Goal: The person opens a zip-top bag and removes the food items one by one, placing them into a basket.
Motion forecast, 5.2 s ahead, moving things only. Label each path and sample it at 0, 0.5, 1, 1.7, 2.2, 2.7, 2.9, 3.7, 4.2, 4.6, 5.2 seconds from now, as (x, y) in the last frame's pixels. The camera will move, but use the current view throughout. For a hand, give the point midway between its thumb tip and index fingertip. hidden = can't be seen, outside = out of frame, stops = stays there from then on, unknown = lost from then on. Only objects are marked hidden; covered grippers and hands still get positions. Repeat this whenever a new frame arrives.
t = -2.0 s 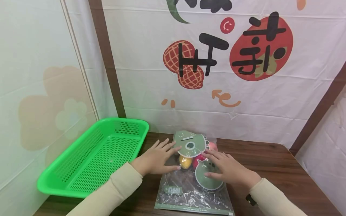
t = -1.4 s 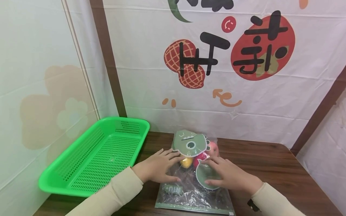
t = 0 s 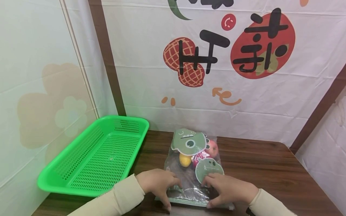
clear zip-top bag with green cartoon print: (194, 169) (194, 167) (194, 163) (194, 160) (195, 158) (195, 155) (195, 154) (195, 146) (197, 138) (196, 134) (196, 137)
red bell pepper: (200, 158) (200, 158) (200, 158) (200, 158) (200, 158) (199, 162) (199, 165) (200, 156) (201, 147) (201, 143) (201, 147)
left hand: (169, 198) (169, 197) (170, 191) (174, 180) (173, 171) (172, 163) (171, 160) (172, 139) (172, 124) (171, 119) (173, 122)
right hand: (199, 198) (199, 197) (201, 193) (206, 187) (211, 180) (212, 166) (209, 163) (216, 144) (219, 130) (218, 125) (215, 127)

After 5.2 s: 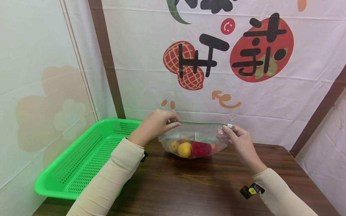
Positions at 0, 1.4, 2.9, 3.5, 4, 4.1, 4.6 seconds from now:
clear zip-top bag with green cartoon print: (196, 140) (194, 146) (194, 147) (194, 146) (194, 144) stops
left hand: (173, 124) (213, 130) (210, 130) (203, 129) (195, 129) (193, 128) (187, 126)
right hand: (215, 129) (212, 133) (214, 135) (215, 134) (218, 135) stops

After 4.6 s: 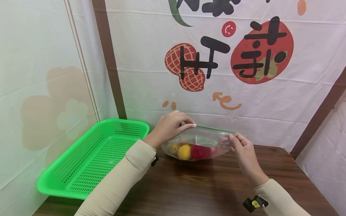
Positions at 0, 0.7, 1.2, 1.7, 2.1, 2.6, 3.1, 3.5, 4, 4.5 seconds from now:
left hand: (188, 127) (187, 127) (187, 129) (189, 130) (190, 131) (189, 130) (185, 128) (180, 126) (175, 126) (173, 127)
right hand: (220, 136) (219, 133) (211, 133) (201, 133) (193, 134) stops

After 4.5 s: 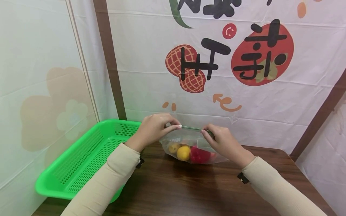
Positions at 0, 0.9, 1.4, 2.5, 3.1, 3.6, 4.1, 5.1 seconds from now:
left hand: (173, 128) (173, 128) (175, 130) (172, 131) (163, 131) (158, 131) (161, 132) (161, 133)
right hand: (195, 134) (188, 133) (184, 134) (186, 137) (184, 138) (184, 138) (185, 138) (187, 136)

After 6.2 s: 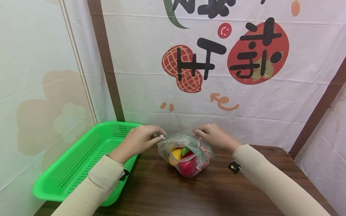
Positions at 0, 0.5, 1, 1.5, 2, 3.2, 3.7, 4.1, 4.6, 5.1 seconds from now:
clear zip-top bag with green cartoon print: (187, 153) (186, 153) (187, 153) (190, 153) (192, 151) (191, 159) (192, 158) (192, 158) (193, 158) (192, 155)
left hand: (158, 139) (159, 139) (173, 150) (179, 165) (182, 170) (196, 153) (210, 147) (204, 150) (192, 160) (192, 166)

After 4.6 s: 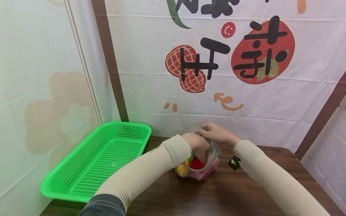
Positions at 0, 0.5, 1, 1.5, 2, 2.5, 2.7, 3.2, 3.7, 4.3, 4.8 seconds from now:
red bell pepper: (198, 166) (198, 166) (200, 169) (198, 168) (198, 162) (194, 160) (191, 160) (187, 159) hidden (151, 146) (134, 151)
left hand: (195, 160) (195, 166) (191, 164) (192, 164) (196, 164) (195, 164) (194, 164) (190, 159) (184, 154) (154, 146) (134, 153)

